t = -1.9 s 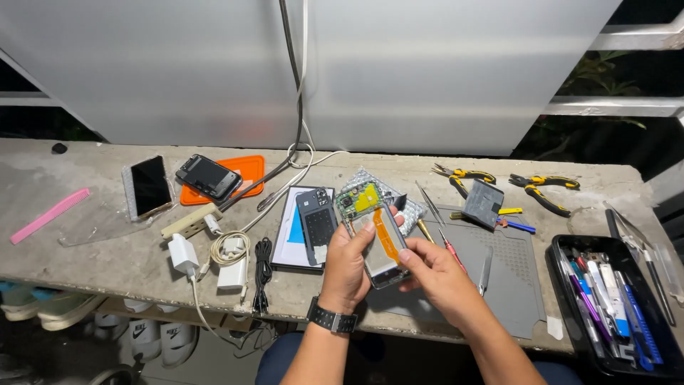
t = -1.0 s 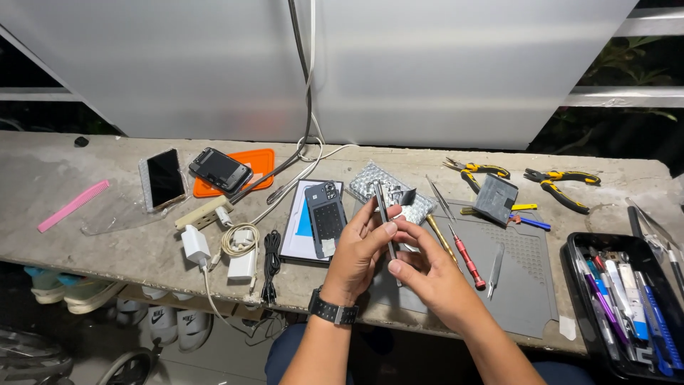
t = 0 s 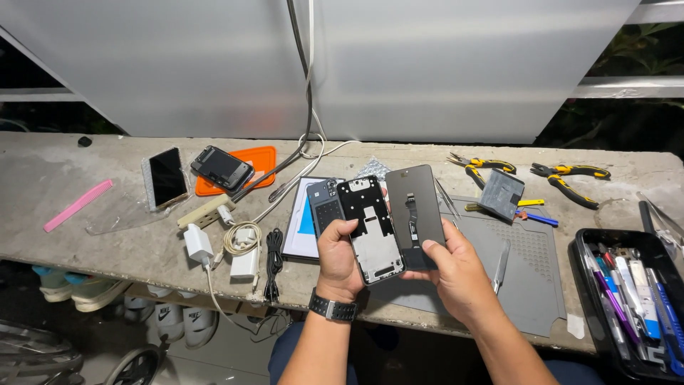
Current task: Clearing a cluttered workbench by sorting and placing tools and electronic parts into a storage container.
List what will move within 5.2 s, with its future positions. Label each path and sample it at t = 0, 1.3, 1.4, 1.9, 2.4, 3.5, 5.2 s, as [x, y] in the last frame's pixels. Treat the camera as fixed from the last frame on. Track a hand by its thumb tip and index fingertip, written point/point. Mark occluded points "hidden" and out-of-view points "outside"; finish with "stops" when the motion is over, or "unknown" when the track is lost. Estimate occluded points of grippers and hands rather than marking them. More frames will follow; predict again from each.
black phone display panel: [417, 217] [416, 216] [416, 217] [414, 215] [401, 216] [387, 224] [369, 226]
left hand: [356, 222]/[377, 206] [356, 220]/[379, 205] [354, 220]/[373, 208] [363, 223]/[381, 200] [344, 198]/[370, 187] [359, 210]/[392, 200] [356, 212]/[387, 179]
right hand: [424, 242]/[412, 218] [425, 238]/[414, 215] [426, 238]/[415, 216] [423, 236]/[415, 216] [417, 244]/[406, 211] [384, 263]/[388, 225] unknown

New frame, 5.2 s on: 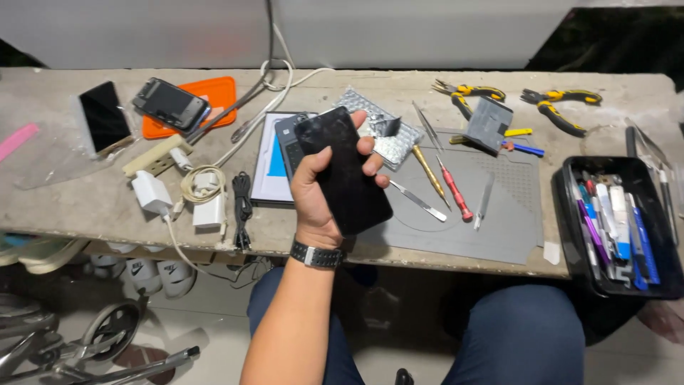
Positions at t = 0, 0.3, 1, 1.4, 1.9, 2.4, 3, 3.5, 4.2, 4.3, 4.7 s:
opened smartphone chassis with green circuit board: [342, 173] [338, 176] [347, 178] [350, 184] [370, 145] [350, 150] [343, 158] [374, 172] stops
black phone display panel: [342, 171] [339, 173] [347, 177] [350, 183] [369, 142] hidden hidden hidden hidden hidden hidden
flat dark phone battery: [487, 124] [487, 124] [487, 124] [487, 124] [487, 124] [487, 124] [487, 124] [489, 125] [506, 125] [506, 127] [493, 115]
left hand: [327, 155]/[362, 115] [325, 159]/[356, 117] [322, 146]/[328, 107] [315, 139]/[329, 117] [357, 141]/[330, 123] [327, 144]/[363, 137] [309, 136]/[357, 132] [344, 146]/[392, 148] stops

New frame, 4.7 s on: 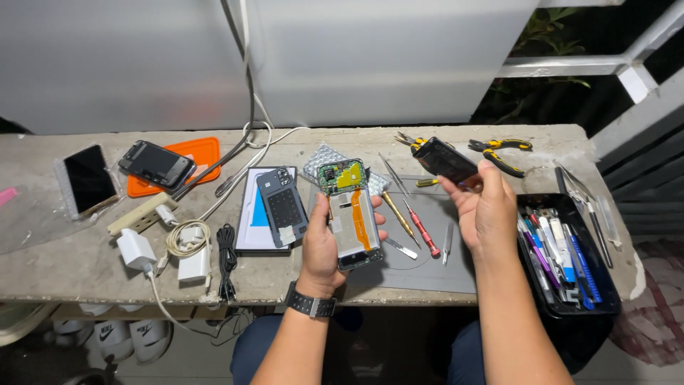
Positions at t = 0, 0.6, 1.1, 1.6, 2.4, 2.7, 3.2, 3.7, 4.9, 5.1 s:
opened smartphone chassis with green circuit board: [351, 214] [337, 207] [338, 209] [338, 207] [348, 204] [350, 205] [344, 210] [347, 211] [283, 201] [273, 201]
flat dark phone battery: [446, 161] [392, 181] [379, 197] [377, 200] [355, 215] [355, 215] [348, 217] [350, 218] [293, 208] [282, 208]
left hand: [322, 193]/[368, 194] [335, 197]/[350, 185] [340, 201]/[347, 187] [307, 195]/[348, 183] [321, 200]/[355, 183] [319, 199]/[354, 183] [318, 198]/[357, 185] [312, 192]/[356, 181] [281, 188]/[295, 179] [268, 187]/[285, 176]
right hand: [481, 161]/[473, 169] [421, 187]/[404, 178] [380, 216]/[382, 182] [373, 213]/[375, 189] [347, 231]/[354, 200] [347, 230]/[353, 202] [363, 225]/[352, 207] [365, 213]/[368, 190] [406, 201]/[402, 192] [390, 207]/[386, 197]

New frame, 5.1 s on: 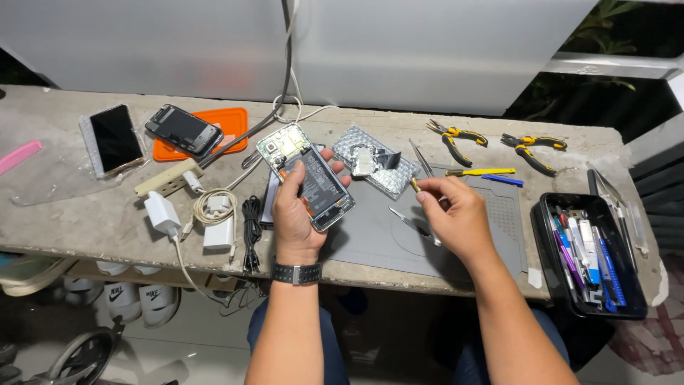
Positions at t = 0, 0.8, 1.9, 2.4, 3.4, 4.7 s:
opened smartphone chassis with green circuit board: [306, 178] [296, 177] [350, 188] [378, 197] [357, 194] [362, 196]
flat dark phone battery: [314, 186] [304, 184] [353, 198] [355, 197] [358, 196] [366, 206]
black motherboard cover with flap: [372, 160] [368, 166] [455, 175] [470, 176] [401, 241] [431, 184]
left hand: [303, 163]/[319, 154] [279, 160]/[306, 152] [323, 165]/[369, 166] [394, 209]/[377, 158] [340, 176]/[368, 177] [362, 189]/[381, 176]
right hand: [421, 195]/[418, 185] [371, 180]/[364, 154] [466, 179]/[471, 150] [481, 177]/[484, 158] [389, 217]/[399, 235] [438, 191]/[447, 168]

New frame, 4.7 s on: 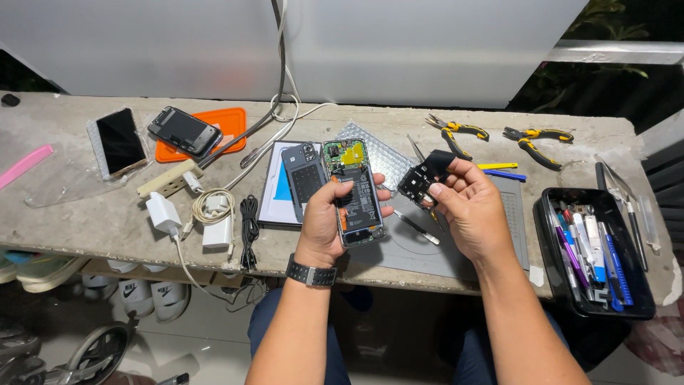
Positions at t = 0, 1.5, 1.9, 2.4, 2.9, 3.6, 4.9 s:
opened smartphone chassis with green circuit board: [354, 192] [345, 190] [360, 199] [345, 193] [366, 200] [422, 230] [413, 229]
flat dark phone battery: [358, 202] [349, 200] [361, 209] [349, 203] [368, 210] [422, 239] [413, 237]
black motherboard cover with flap: [424, 179] [495, 177] [459, 180] [391, 194] [445, 159] [471, 151] [430, 177]
left hand: [353, 185]/[373, 172] [343, 185]/[367, 171] [359, 202]/[386, 187] [343, 191]/[371, 178] [365, 193]/[391, 185] [426, 227]/[441, 209] [417, 225]/[428, 202]
right hand: [432, 186]/[441, 162] [480, 190]/[461, 159] [455, 186]/[449, 155] [394, 209]/[403, 188] [445, 174]/[452, 169] [477, 163]/[493, 159] [452, 178]/[452, 173]

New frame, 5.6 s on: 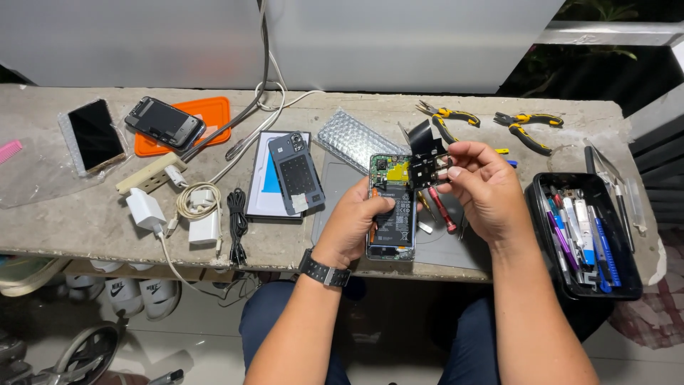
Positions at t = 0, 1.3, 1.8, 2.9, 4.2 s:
opened smartphone chassis with green circuit board: [391, 207] [400, 219] [407, 222] [409, 236] [403, 225]
flat dark phone battery: [392, 218] [399, 234] [404, 239] [408, 249] [403, 237]
black motherboard cover with flap: [430, 163] [433, 200] [431, 202] [416, 206] [400, 194]
left hand: [395, 203]/[403, 178] [400, 214]/[411, 189] [406, 217]/[416, 195] [400, 200]/[410, 203] [397, 215]/[403, 187]
right hand: [451, 167]/[453, 150] [442, 166]/[443, 156] [429, 176]/[429, 169] [412, 181]/[409, 175] [414, 174]/[407, 164]

